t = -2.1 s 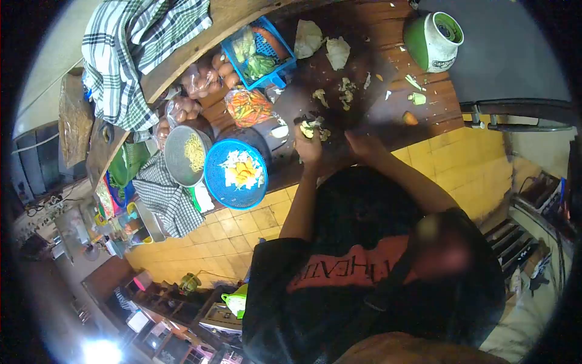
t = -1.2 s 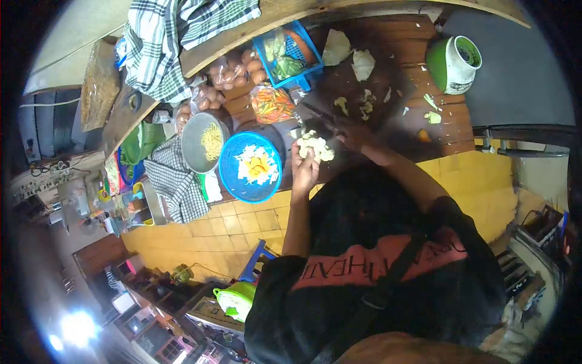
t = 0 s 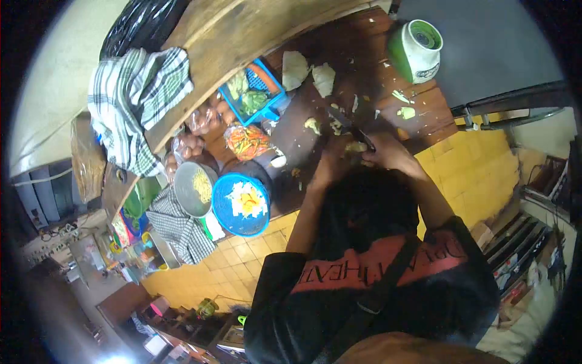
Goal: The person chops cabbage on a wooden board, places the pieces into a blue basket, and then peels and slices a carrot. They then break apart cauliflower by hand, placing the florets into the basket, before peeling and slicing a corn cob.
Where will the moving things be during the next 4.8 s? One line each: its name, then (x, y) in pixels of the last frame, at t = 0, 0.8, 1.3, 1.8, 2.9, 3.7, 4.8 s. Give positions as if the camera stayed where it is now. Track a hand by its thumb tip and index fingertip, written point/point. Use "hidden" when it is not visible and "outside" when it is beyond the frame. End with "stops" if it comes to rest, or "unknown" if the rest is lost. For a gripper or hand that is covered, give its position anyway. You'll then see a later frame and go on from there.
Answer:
kitchen knife: (351, 128) (406, 109) (354, 115) (320, 121) (328, 149) (327, 156) (328, 157)
cauliflower head: (356, 147) (378, 136) (382, 140) (386, 143) stops
cauliflower floret with stalk: hidden hidden (333, 141) (317, 150) (300, 159) (310, 157) (306, 161)
left hand: (354, 150)/(351, 132) (387, 136)/(385, 119) (337, 151)/(332, 132) (315, 155)/(312, 148) (296, 156)/(293, 152) (302, 160)/(298, 155) (300, 163)/(297, 157)
right hand: (363, 156)/(363, 138) (395, 120)/(395, 114) (344, 138)/(347, 127) (324, 151)/(324, 144) (339, 164)/(337, 154) (338, 175)/(334, 163) (340, 171)/(334, 160)

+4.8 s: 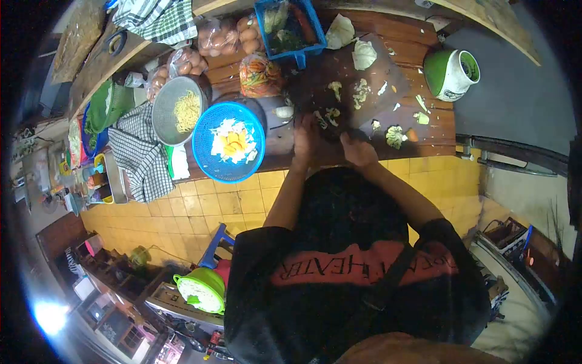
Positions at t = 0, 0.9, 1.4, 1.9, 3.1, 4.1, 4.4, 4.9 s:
kitchen knife: (340, 126) (367, 113) (362, 122) (347, 113) (343, 116) (381, 126) (396, 117) (381, 101)
cauliflower floret with stalk: (320, 119) (345, 108) hidden hidden hidden hidden hidden hidden
small cauliflower floret: (336, 89) (336, 89) (326, 97) (327, 110) (328, 116) hidden hidden hidden
handful of chopped cauliflower: (361, 93) (361, 93) (361, 93) (361, 93) (361, 93) (360, 97) (343, 96) (283, 106)
left hand: (313, 119)/(312, 112) (344, 104)/(338, 92) (325, 96)/(329, 87) (325, 108)/(323, 97) (321, 111)/(323, 104) (362, 107)/(357, 88) (359, 103)/(359, 93) (290, 97)/(280, 87)
right hand: (347, 144)/(345, 131) (372, 135)/(371, 121) (368, 139)/(367, 131) (353, 130)/(352, 120) (350, 135)/(349, 121) (387, 145)/(386, 137) (404, 145)/(406, 134) (386, 121)/(387, 113)

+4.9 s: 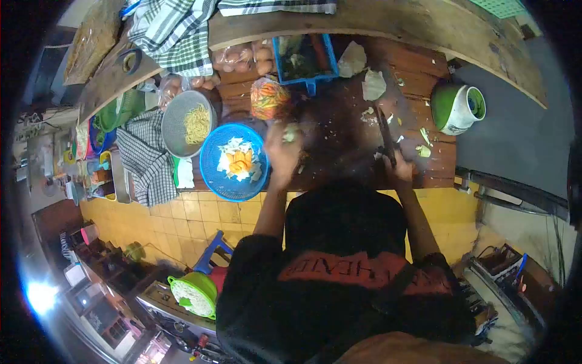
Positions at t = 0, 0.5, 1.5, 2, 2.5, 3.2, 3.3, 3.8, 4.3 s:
kitchen knife: (386, 135) (386, 141) (388, 153) (379, 113) (398, 125) (407, 113) (406, 103) (417, 109) (420, 113)
handful of chopped cauliflower: (290, 135) (246, 165) stops
clear plastic bag of baby corn: (290, 45) (290, 45) (313, 73) (329, 96) (356, 141) (368, 137) (369, 128) (374, 134) (373, 133)
left hand: (298, 129)/(289, 119) (201, 170)/(203, 166) (295, 35)/(294, 27) (320, 77)/(331, 74) (360, 133)/(357, 113) (363, 103)/(366, 107) (363, 101)/(363, 103) (368, 108)/(369, 98) (366, 110)/(371, 87)
right hand: (387, 155)/(389, 147) (356, 117)/(353, 106) (384, 177)/(392, 163) (369, 132)/(377, 121) (386, 150)/(392, 128) (416, 150)/(403, 117) (406, 149)/(392, 120) (400, 167)/(418, 119) (396, 163)/(413, 121)

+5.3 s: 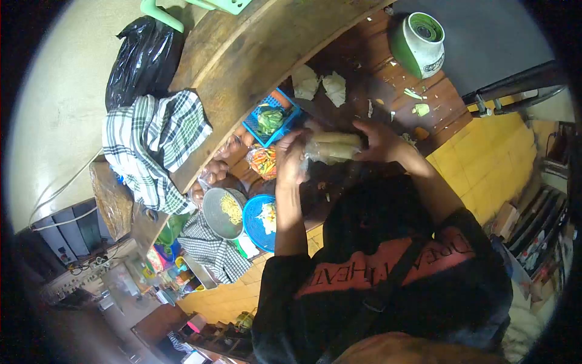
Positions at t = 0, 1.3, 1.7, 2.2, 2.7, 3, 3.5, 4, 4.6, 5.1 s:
kitchen knife: hidden (355, 123) (335, 125) (368, 139) (361, 146) (359, 146) (361, 147) (362, 149) stops
clear plastic bag of baby corn: (333, 147) hidden (258, 111) stops
baby corn cob: hidden (246, 130) (325, 158) (343, 148) (348, 151) stops
left hand: (302, 134)/(305, 129) (227, 138)/(229, 135) (315, 152)/(310, 144) (349, 146)/(338, 142) (350, 149)/(346, 145) (347, 149)/(344, 144) (346, 147)/(345, 143) (347, 149)/(345, 144) (349, 154)/(347, 150) (350, 157)/(348, 153)
right hand: (354, 158)/(349, 120) (363, 141)/(365, 123) (340, 164)/(341, 137) (380, 157)/(381, 149) (370, 157)/(366, 144) (369, 159)/(367, 149) (368, 157)/(371, 150) (371, 158)/(368, 149) (379, 160)/(374, 154) (373, 160)/(368, 153)

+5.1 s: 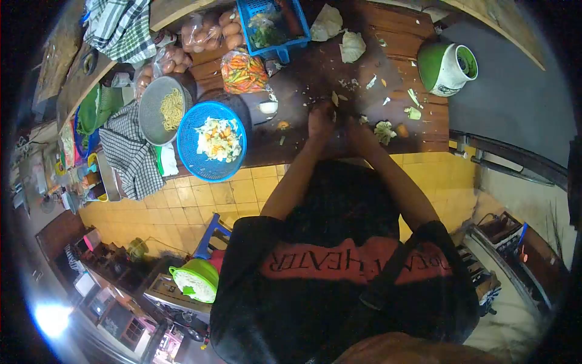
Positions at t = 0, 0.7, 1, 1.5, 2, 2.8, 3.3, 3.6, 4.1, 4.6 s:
kitchen knife: (342, 116) (341, 121) (340, 122) (341, 125) (344, 125) (379, 116) (382, 112) (383, 103) (364, 101) (360, 87)
baby corn cob: (335, 106) (335, 105) (335, 106) (336, 106) (335, 107) (337, 88) (287, 96) (249, 105) (220, 142) (220, 142)
left hand: (331, 111)/(332, 106) (332, 116)/(331, 108) (330, 118)/(330, 110) (328, 118)/(329, 111) (327, 120)/(328, 111) (346, 98)/(347, 81) (333, 85)/(331, 86) (248, 89)/(250, 96) (181, 146)/(189, 144) (190, 167)/(178, 178)
right hand: (347, 128)/(345, 119) (348, 133)/(345, 121) (347, 135)/(345, 124) (345, 138)/(346, 128) (352, 141)/(348, 128) (383, 142)/(386, 134) (387, 136)/(387, 128) (387, 119)/(382, 119) (366, 109)/(371, 97) (359, 103)/(359, 81)

